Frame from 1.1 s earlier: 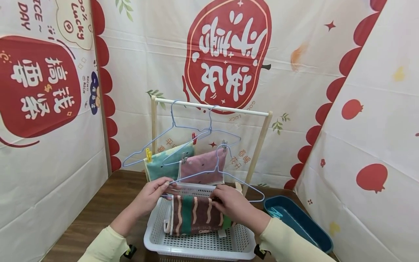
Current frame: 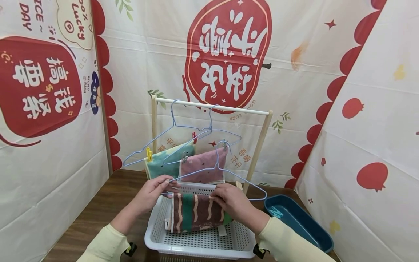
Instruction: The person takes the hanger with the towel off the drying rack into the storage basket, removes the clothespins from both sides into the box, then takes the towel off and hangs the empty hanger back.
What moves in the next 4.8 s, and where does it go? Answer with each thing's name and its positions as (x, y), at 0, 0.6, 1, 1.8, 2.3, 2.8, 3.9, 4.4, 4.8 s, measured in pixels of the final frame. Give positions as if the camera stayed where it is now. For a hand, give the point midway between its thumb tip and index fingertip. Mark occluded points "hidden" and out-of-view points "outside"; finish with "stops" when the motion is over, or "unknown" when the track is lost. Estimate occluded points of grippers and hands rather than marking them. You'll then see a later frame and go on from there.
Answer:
brown and green striped towel: (200, 213) (199, 210) (199, 206) (206, 207) (207, 203) (208, 203) (209, 197) (211, 197) (209, 200)
blue wire hanger: (217, 169) (216, 167) (215, 166) (215, 166) (215, 166) (215, 165) (213, 162) stops
right hand: (217, 199) (216, 196) (217, 192) (220, 184) (223, 179) (225, 176) (230, 163) (235, 160) (236, 160)

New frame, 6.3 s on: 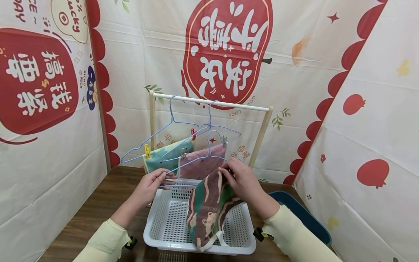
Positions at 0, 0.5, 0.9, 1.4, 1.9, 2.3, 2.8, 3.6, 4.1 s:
brown and green striped towel: (211, 209) (211, 208) (208, 217) (202, 221) (204, 221) (204, 221) (210, 221) stops
blue wire hanger: (210, 156) (209, 155) (210, 155) (210, 155) (210, 155) (210, 155) (209, 155) (209, 153) (212, 145)
left hand: (177, 175) (176, 174) (177, 174) (177, 173) (177, 174) (176, 174) (176, 174) (177, 172) (177, 164)
right hand: (227, 170) (227, 172) (218, 192) (216, 224) (218, 237) (218, 226) (245, 200) stops

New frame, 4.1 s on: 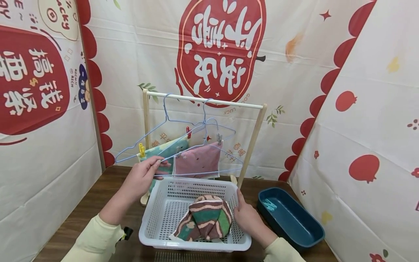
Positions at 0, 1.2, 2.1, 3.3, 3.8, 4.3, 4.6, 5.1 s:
blue wire hanger: (206, 143) (227, 113) (236, 122) (241, 126) stops
left hand: (171, 163) (195, 131) (209, 140) (211, 149) (184, 138) (179, 145) (178, 146) (179, 150)

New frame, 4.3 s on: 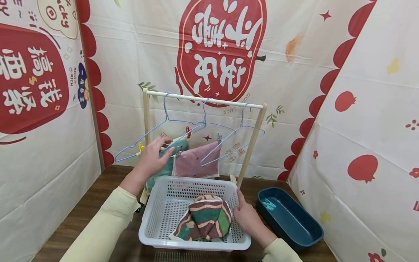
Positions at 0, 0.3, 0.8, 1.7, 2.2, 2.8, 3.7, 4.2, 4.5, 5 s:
blue wire hanger: (205, 124) (205, 124) (205, 124) (204, 122) (200, 115) (190, 112) (179, 104) (185, 112) (191, 122) (196, 129)
pink towel: (198, 161) (198, 161) (199, 161) (202, 162) (200, 160) (197, 158) (193, 161) (199, 174) (198, 185) (199, 193)
gray clothespin: (219, 138) (219, 138) (220, 138) (222, 139) (220, 135) (214, 132) (212, 127) (220, 142) (225, 153) (227, 166)
gray clothespin: (178, 152) (178, 152) (178, 152) (177, 150) (171, 146) (162, 144) (150, 143) (150, 149) (153, 153) (154, 160)
left hand: (179, 145) (178, 146) (179, 149) (176, 142) (170, 139) (159, 137) (144, 134) (146, 137) (149, 142) (151, 148)

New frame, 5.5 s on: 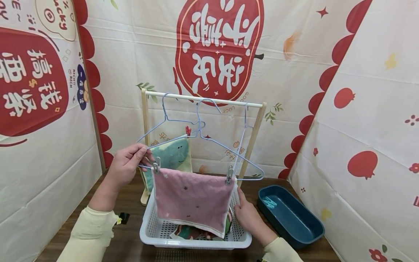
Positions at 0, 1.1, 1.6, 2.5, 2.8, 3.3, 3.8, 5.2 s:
blue wire hanger: (200, 137) (208, 149) (208, 150) stops
pink towel: (193, 200) (199, 205) stops
gray clothespin: (230, 175) (234, 181) (233, 180) (234, 183) (234, 183) (234, 184) (234, 183) (237, 181)
gray clothespin: (157, 165) (169, 175) (170, 177) stops
left hand: (156, 154) (168, 166) (168, 168) stops
right hand: (243, 195) (245, 192) (252, 195) (239, 175) (238, 177) (238, 180) (239, 180) (245, 176)

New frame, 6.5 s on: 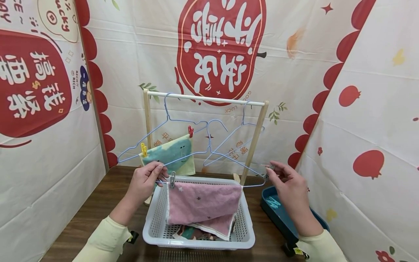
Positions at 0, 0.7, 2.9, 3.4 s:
gray clothespin: (268, 170) (276, 183) hidden hidden
right hand: (276, 166) (280, 176) unknown

